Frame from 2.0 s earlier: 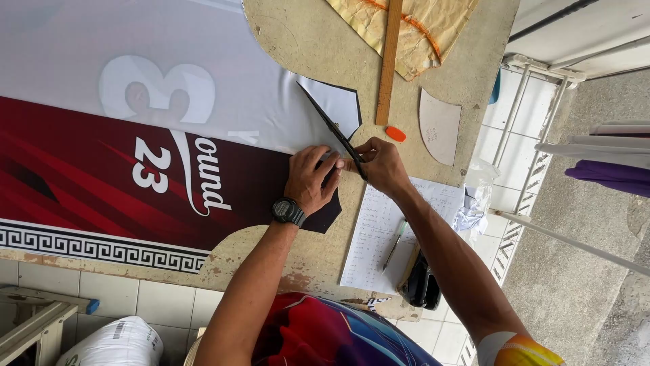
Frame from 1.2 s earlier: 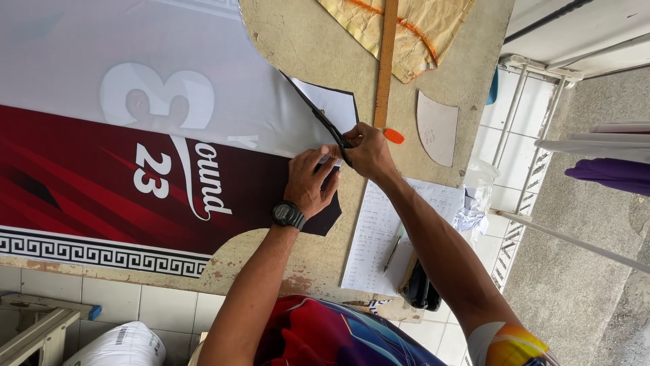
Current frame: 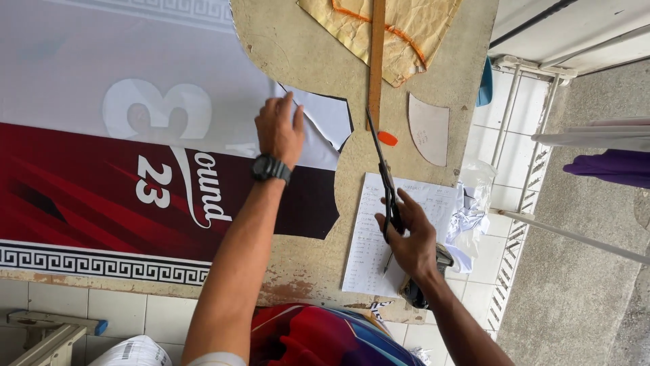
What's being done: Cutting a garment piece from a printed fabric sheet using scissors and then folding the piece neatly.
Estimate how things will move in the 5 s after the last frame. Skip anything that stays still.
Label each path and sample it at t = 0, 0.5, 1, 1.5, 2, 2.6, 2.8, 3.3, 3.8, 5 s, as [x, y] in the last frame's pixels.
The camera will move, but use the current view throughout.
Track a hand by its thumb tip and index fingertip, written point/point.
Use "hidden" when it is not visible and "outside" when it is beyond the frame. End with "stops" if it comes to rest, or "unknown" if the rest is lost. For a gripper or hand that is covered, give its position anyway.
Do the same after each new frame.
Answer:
black tailor's scissors: [385, 173] [405, 193] [401, 196] [402, 196] [395, 204] stops
folded jersey panel with large number: [137, 81] [137, 81] [137, 81] [137, 81] [137, 81] [125, 70] [121, 68] [109, 83] [130, 37] hidden
white and dark shoulder offcut: [325, 117] [326, 117] outside outside outside outside outside outside outside hidden
left hand: [301, 107]/[292, 95] [299, 98]/[296, 96] [307, 103]/[305, 99] [229, 252]/[225, 239] outside outside outside outside [47, 80]/[28, 58] outside
right hand: [375, 219]/[399, 189] [390, 227]/[401, 212] [385, 233]/[398, 212] [377, 230]/[395, 211] [310, 224]/[310, 221] [307, 166]/[309, 180] [299, 162]/[303, 175] [298, 154]/[303, 157] [153, 115]/[170, 111] [157, 270]/[163, 265]

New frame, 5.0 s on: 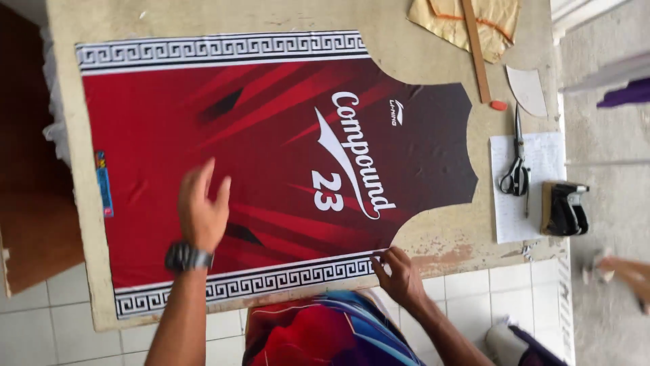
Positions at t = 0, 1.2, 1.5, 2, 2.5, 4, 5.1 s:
red Compound 23 jersey panel: [264, 168] [259, 192] [262, 195] [271, 194] [259, 250] [270, 171] [256, 174]
left hand: [223, 182]/[210, 164] [155, 319]/[141, 316] [154, 318]/[143, 312] [145, 326]/[145, 322] outside [76, 132]/[69, 127] [289, 228]/[278, 217]
right hand: [371, 262]/[373, 257] [379, 290]/[384, 280] [380, 293]/[382, 278] [386, 294]/[386, 292] [409, 324]/[408, 313] [358, 88]/[359, 83] [455, 166]/[460, 165]

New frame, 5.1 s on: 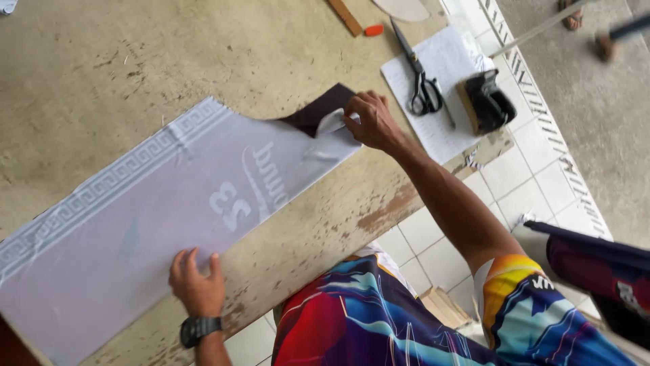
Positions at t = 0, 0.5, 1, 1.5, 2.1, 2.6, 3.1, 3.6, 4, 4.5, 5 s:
black tailor's scissors: [418, 73] [418, 73] [418, 73] [418, 73] [418, 73] [408, 63] [312, 117] [273, 125] [267, 125] [253, 125] [244, 124]
left hand: [213, 257]/[198, 251] [208, 256]/[194, 257] [210, 257]/[194, 257] [211, 257]/[195, 258] [211, 252]/[190, 255] [321, 206]/[298, 182] [330, 197]/[312, 172] stops
right hand: [344, 119]/[347, 117] [355, 129]/[366, 133] [361, 118]/[370, 123] [358, 99]/[362, 100] [364, 96]/[368, 92] [415, 106]/[424, 84] [333, 142]/[338, 119] [293, 145]/[299, 128] [287, 145]/[294, 133] [272, 149]/[284, 137] [260, 150]/[274, 139]

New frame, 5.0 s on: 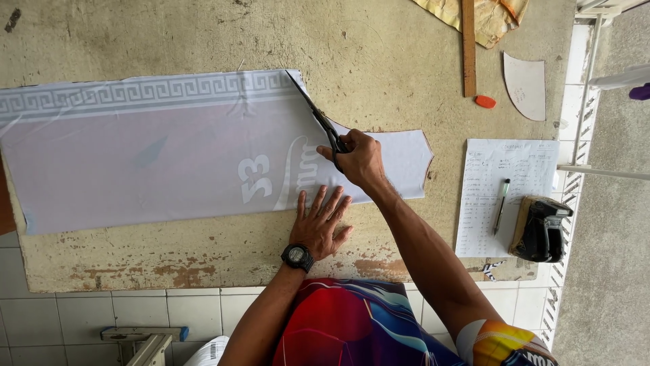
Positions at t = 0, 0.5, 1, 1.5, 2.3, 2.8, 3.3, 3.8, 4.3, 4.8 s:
black tailor's scissors: [321, 118] [315, 114] [312, 112] [431, 155] [495, 178] stops
small patterned fabric scrap: hidden [303, 75] [303, 75] [303, 75] [439, 219] [608, 343] hidden hidden hidden hidden
left hand: [351, 227]/[350, 198] [350, 227]/[350, 198] [350, 227]/[350, 198] [329, 174]/[330, 149] [376, 179]/[370, 178] [454, 258]/[459, 256] [381, 250]/[387, 235] [155, 227]/[135, 215] [135, 210]/[118, 202] [292, 233]/[274, 212]
right hand: [321, 152]/[339, 147] [311, 147]/[331, 142] [308, 142]/[330, 139] [411, 193]/[430, 179] [467, 206]/[483, 193] [474, 260]/[459, 247] [632, 230]/outside [385, 197]/[392, 184] [414, 206]/[421, 195] [414, 212]/[414, 199]

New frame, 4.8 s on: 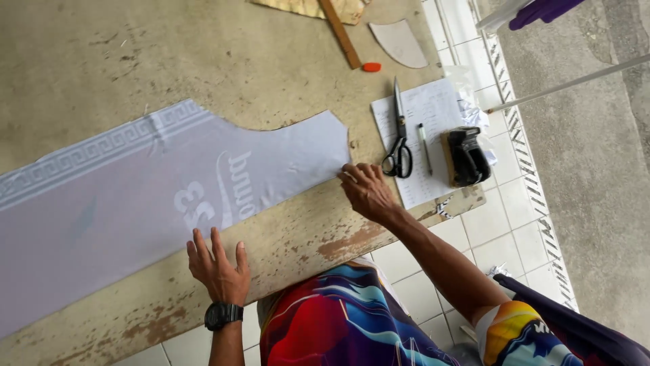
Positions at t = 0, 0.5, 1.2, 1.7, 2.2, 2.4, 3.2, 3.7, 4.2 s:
curved cardboard neckline template: [398, 43] [387, 34] [393, 59] [327, 163] stops
left hand: [239, 243]/[213, 229] [262, 250]/[238, 238] [268, 228]/[248, 215] [316, 188]/[299, 165] [324, 183]/[304, 167] [320, 187]/[303, 169] [321, 191]/[306, 172] [332, 189]/[322, 172] [350, 189]/[338, 173]
right hand: [342, 183]/[338, 171] [388, 55]/[412, 32] [409, 56]/[417, 42] [350, 161]/[355, 162] [353, 155]/[355, 155] [351, 156]/[354, 158] stops

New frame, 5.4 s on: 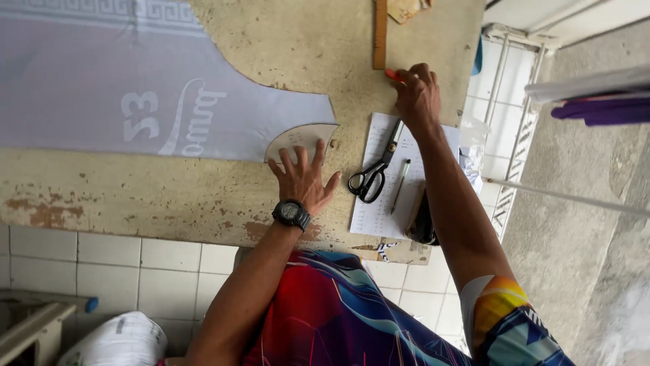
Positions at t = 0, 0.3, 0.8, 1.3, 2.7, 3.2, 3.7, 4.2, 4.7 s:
black tailor's scissors: [387, 155] [387, 155] [387, 155] [387, 155] [391, 152] [269, 224] [242, 190] [246, 186] [246, 179]
curved cardboard neckline template: [303, 142] [303, 142] [303, 142] [303, 142] [299, 102] [244, 5] stops
orange tailor's chalk: [393, 75] [319, 89] [265, 159] [281, 132] [365, 98] [365, 98] hidden hidden hidden
left hand: [339, 177]/[319, 143] [338, 174]/[319, 140] [336, 171]/[318, 141] [334, 172]/[318, 137] [295, 127]/[287, 100] [251, 49]/[254, 29] [240, 145]/[255, 146] stops
right hand: [395, 84]/[396, 74] [328, 93]/[322, 92] [275, 148]/[266, 151] [299, 130]/[295, 129] [367, 183]/[392, 171] [246, 248]/[265, 238] [210, 205]/[229, 210] [214, 202]/[232, 210] [214, 194]/[230, 203]

